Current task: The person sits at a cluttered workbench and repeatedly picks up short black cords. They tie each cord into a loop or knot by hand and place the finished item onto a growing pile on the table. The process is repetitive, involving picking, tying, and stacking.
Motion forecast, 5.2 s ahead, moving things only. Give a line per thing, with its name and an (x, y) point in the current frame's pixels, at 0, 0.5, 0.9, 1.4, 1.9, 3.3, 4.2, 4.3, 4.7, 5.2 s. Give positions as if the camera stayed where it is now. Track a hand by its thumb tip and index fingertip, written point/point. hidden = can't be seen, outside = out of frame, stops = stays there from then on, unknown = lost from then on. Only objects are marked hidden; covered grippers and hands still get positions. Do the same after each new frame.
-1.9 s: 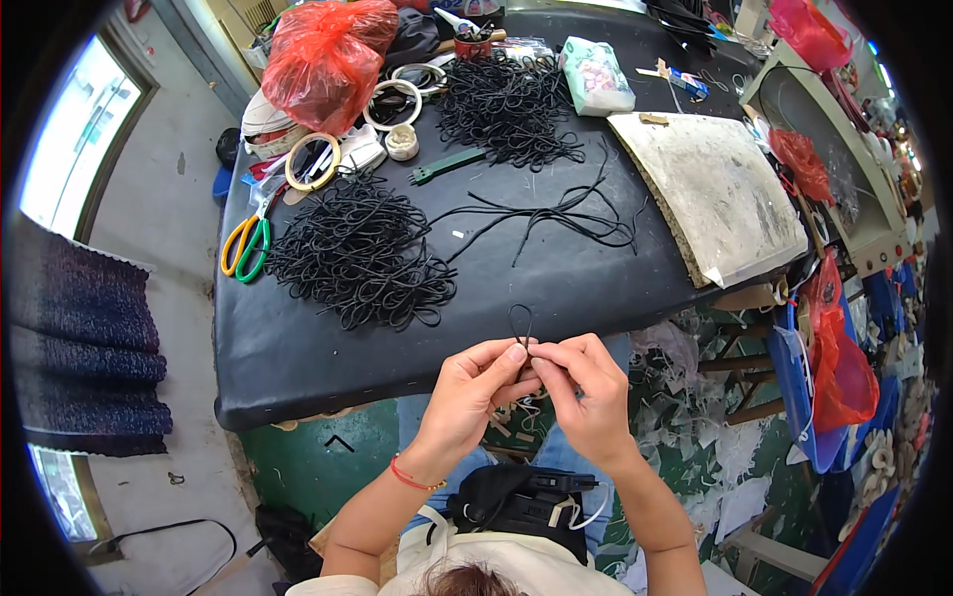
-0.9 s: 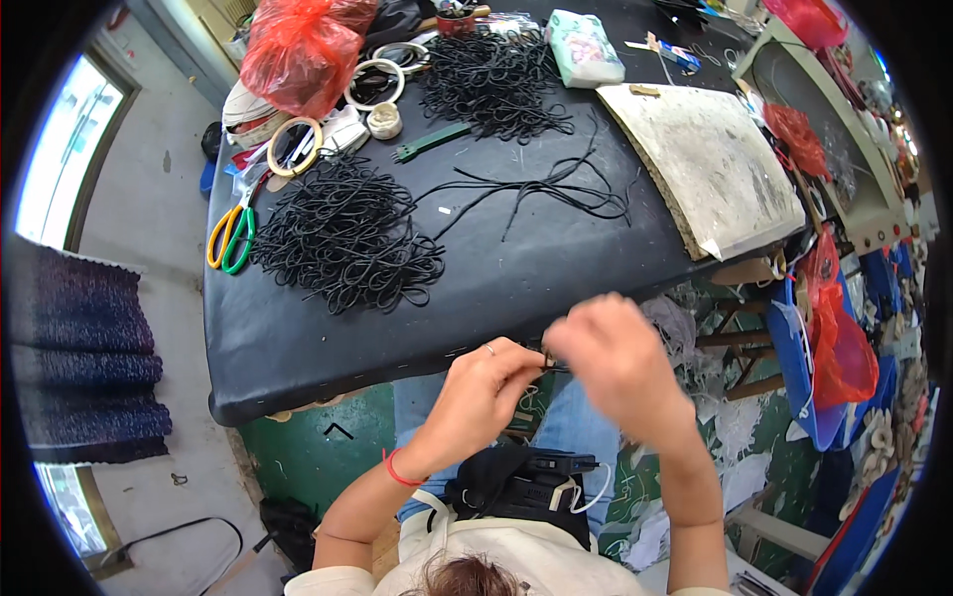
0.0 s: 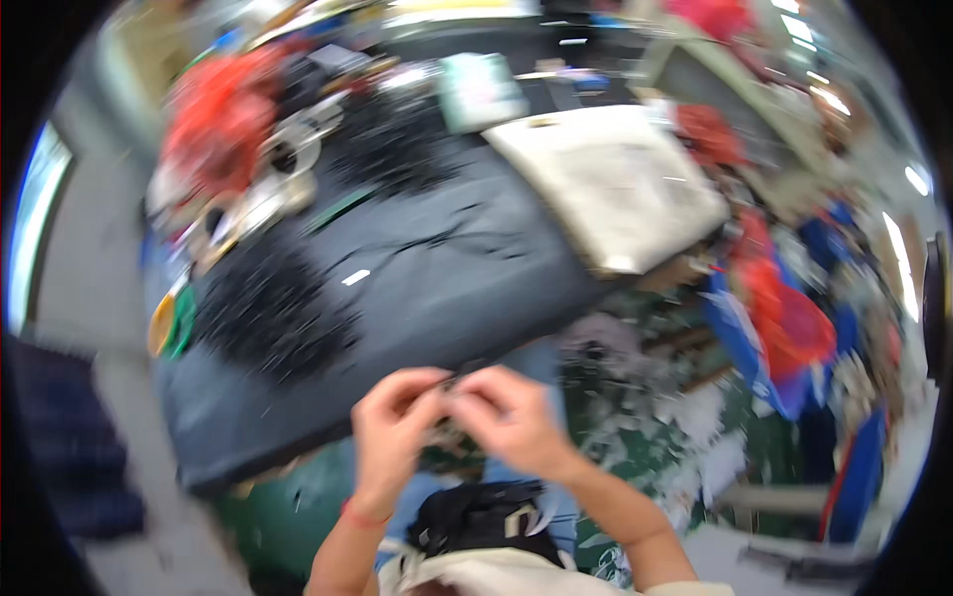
short black cord: (450, 381) (425, 386) (430, 392) (450, 388) (449, 414) (441, 397) (459, 398) (463, 402) (449, 386) (472, 396)
left hand: (429, 396)/(432, 381) (435, 403)/(414, 368) (453, 422)/(439, 374) (451, 419)/(454, 412) (462, 421)/(464, 428) (436, 407)/(442, 409) (451, 400)/(469, 406) (455, 404)/(471, 411) (437, 386)/(451, 377) (463, 406)/(468, 393)
right hand: (452, 403)/(454, 398) (439, 397)/(450, 384) (440, 385)/(442, 389) (449, 388)/(451, 395) (464, 391)/(463, 410) (453, 405)/(448, 399) (472, 376)/(460, 384) (477, 374)/(464, 387) (503, 353)/(474, 354) (480, 384)/(481, 392)

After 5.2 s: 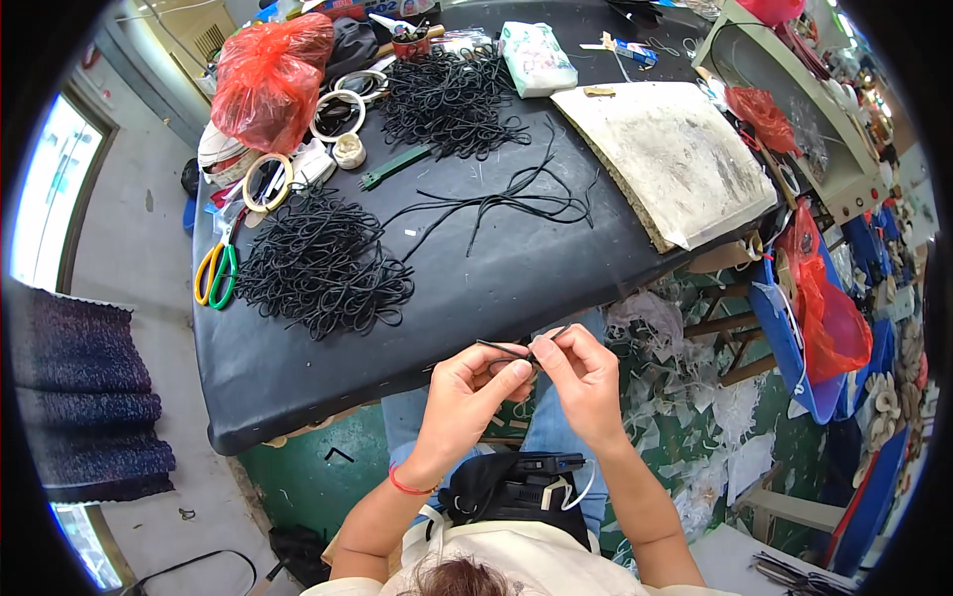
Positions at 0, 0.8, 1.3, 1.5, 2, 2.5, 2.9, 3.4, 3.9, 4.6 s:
short black cord: (530, 356) (514, 350) (503, 343) (358, 296) hidden hidden hidden hidden hidden hidden
short black cord: hidden hidden hidden hidden (511, 182) (488, 271) (467, 296) (464, 319) (473, 326) (491, 336)
left hand: (521, 366)/(526, 353) (514, 359)/(512, 353) (480, 337)/(496, 337) (386, 301)/(384, 299) (407, 247)/(393, 209) (456, 312)/(468, 306) (465, 307)/(481, 304) (456, 312)/(466, 317) (471, 331)/(475, 329) (484, 343)/(492, 330)
right hand: (540, 344)/(540, 353) (523, 342)/(536, 357) (560, 308)/(513, 339) (524, 267)/(520, 270) (520, 184)/(518, 173) (533, 257)/(521, 238) (493, 315)/(491, 300) (510, 330)/(509, 313) (526, 346)/(515, 333) (507, 371)/(491, 358)

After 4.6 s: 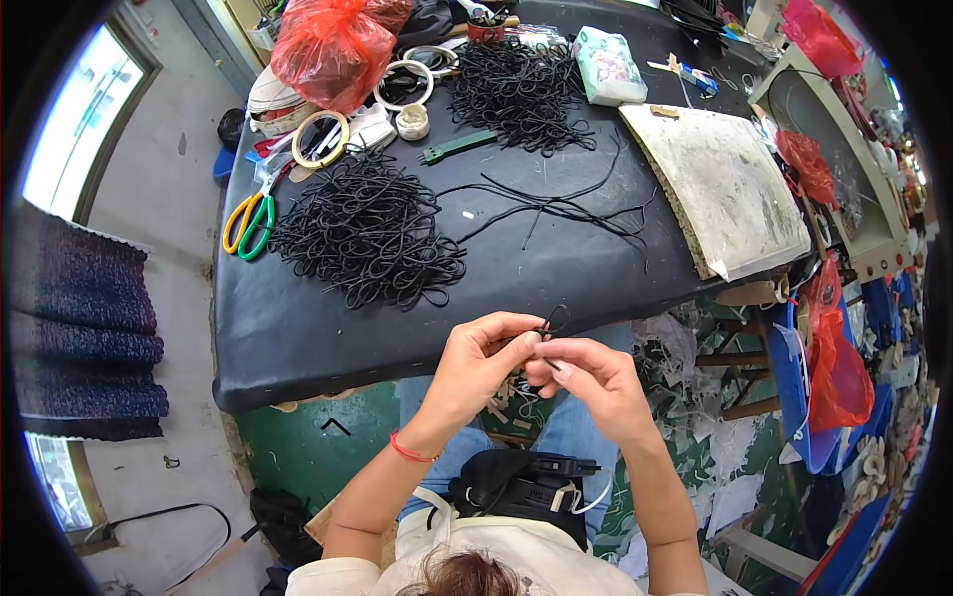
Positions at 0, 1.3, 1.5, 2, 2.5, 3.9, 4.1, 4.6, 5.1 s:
short black cord: (543, 332) (558, 359) (550, 367) (560, 372) (556, 356) (557, 367) (550, 342) (566, 359) (559, 346)
left hand: (536, 338)/(543, 326) (556, 372)/(553, 356) (551, 374)/(546, 364) (555, 389)/(552, 388) (547, 365)/(548, 366) (551, 370)/(556, 378) (541, 344)/(549, 340) (561, 370)/(561, 366) (555, 358)/(557, 358)
right hand: (555, 369)/(541, 354) (573, 322)/(571, 330) (563, 340)/(563, 362) (571, 337)/(574, 366) (563, 339)/(560, 354) (568, 339)/(553, 346) (589, 322)/(577, 317) (579, 336)/(576, 355) (571, 348)/(565, 348)

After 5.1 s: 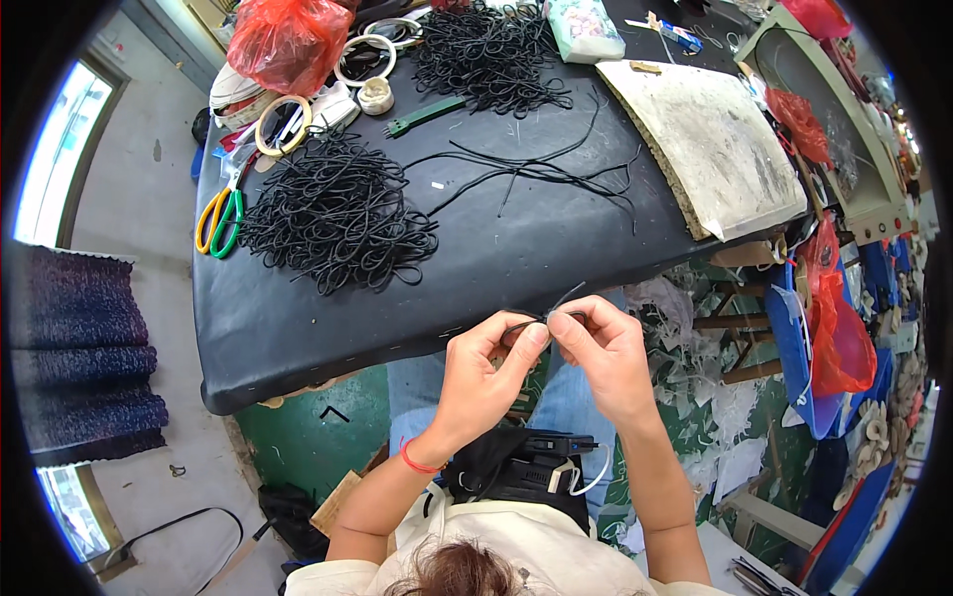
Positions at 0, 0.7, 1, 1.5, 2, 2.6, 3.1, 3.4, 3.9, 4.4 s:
short black cord: (543, 319) (476, 312) (323, 242) hidden hidden hidden hidden hidden hidden hidden
short black cord: (518, 170) (518, 170) (529, 167) (515, 220) (531, 270) (510, 303) (524, 312) (546, 349) (525, 324) (521, 320)
left hand: (539, 332)/(542, 332) (482, 294)/(488, 301) (344, 223)/(317, 224) (499, 251)/(503, 220) (520, 304)/(534, 306) (486, 292)/(501, 287) (516, 314)/(529, 320) (529, 358)/(535, 350) (516, 327)/(530, 315) (512, 325)/(515, 307)
right hand: (556, 321)/(550, 321) (560, 276)/(543, 282) (546, 180)/(545, 174) (556, 241)/(543, 222) (556, 290)/(561, 272) (535, 319)/(536, 304) (550, 325)/(550, 304) (567, 327)/(562, 314) (542, 339)/(536, 326) (538, 336)/(535, 330)

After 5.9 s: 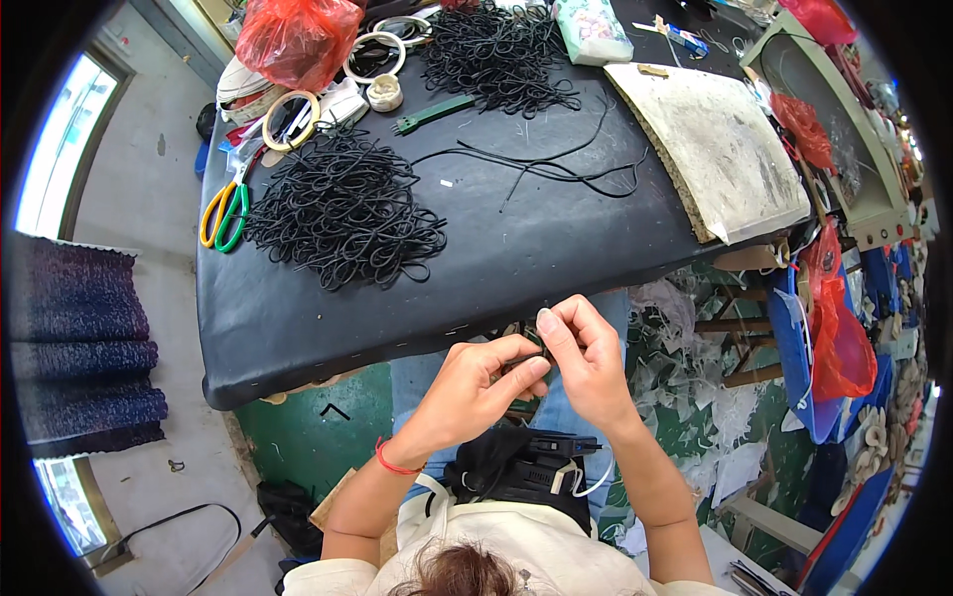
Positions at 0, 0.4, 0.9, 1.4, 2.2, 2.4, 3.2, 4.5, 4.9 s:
short black cord: (543, 352) (535, 341) (541, 347) (530, 331) (534, 330) (538, 341) (553, 342) hidden hidden
short black cord: (521, 167) (521, 167) (521, 167) (521, 167) (521, 167) (521, 167) (521, 167) (521, 167) (588, 263)
left hand: (541, 365)/(543, 361) (527, 359)/(540, 354) (535, 361)/(545, 359) (525, 340)/(531, 342) (531, 334)/(540, 341) (533, 343)/(542, 350) (544, 355)/(548, 345) (379, 203)/(347, 167) (559, 266)/(573, 247)
right hand: (545, 316)/(549, 335) (549, 301)/(547, 322) (545, 306)/(549, 340) (543, 339)/(535, 333) (544, 308)/(529, 309) (544, 300)/(529, 312) (559, 313)/(558, 335) (556, 175)/(558, 169) (587, 272)/(591, 248)

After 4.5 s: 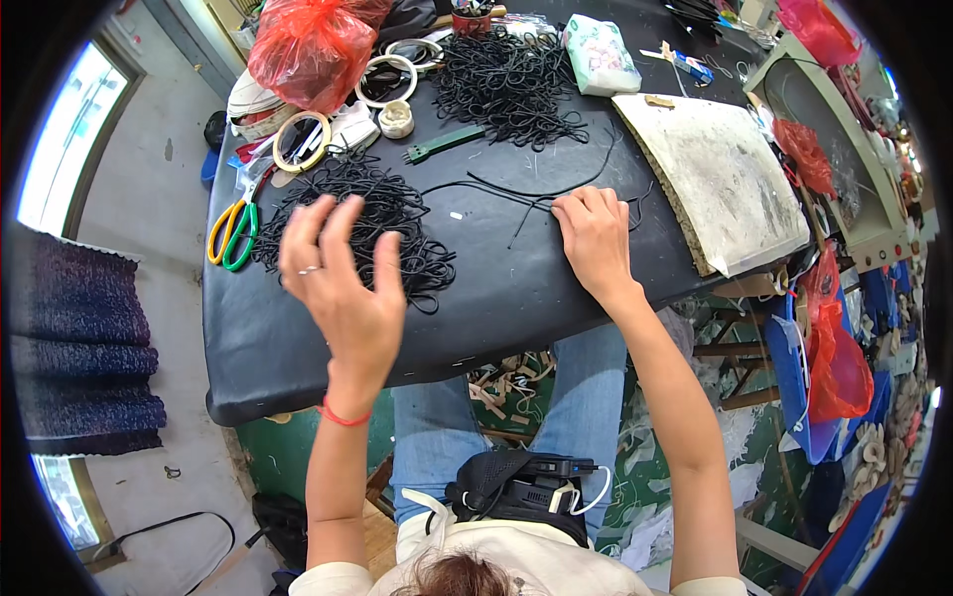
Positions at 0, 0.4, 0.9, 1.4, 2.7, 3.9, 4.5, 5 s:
short black cord: (529, 201) (592, 302) (571, 342) (516, 340) (530, 354) (544, 387) (552, 383) (558, 381)
left hand: (390, 238)/(359, 202) (565, 308)/(578, 290) (520, 382)/(531, 380) (504, 339)/(516, 339) (523, 364)/(530, 347) (545, 399)/(534, 355) (550, 395)/(546, 391) (551, 397)/(554, 389)
right hand: (562, 209)/(564, 203) (590, 312)/(596, 291) (622, 329)/(631, 315) (538, 360)/(535, 343) (546, 393)/(531, 377) (556, 360)/(553, 360) (565, 352)/(561, 373) (570, 342)/(564, 366)

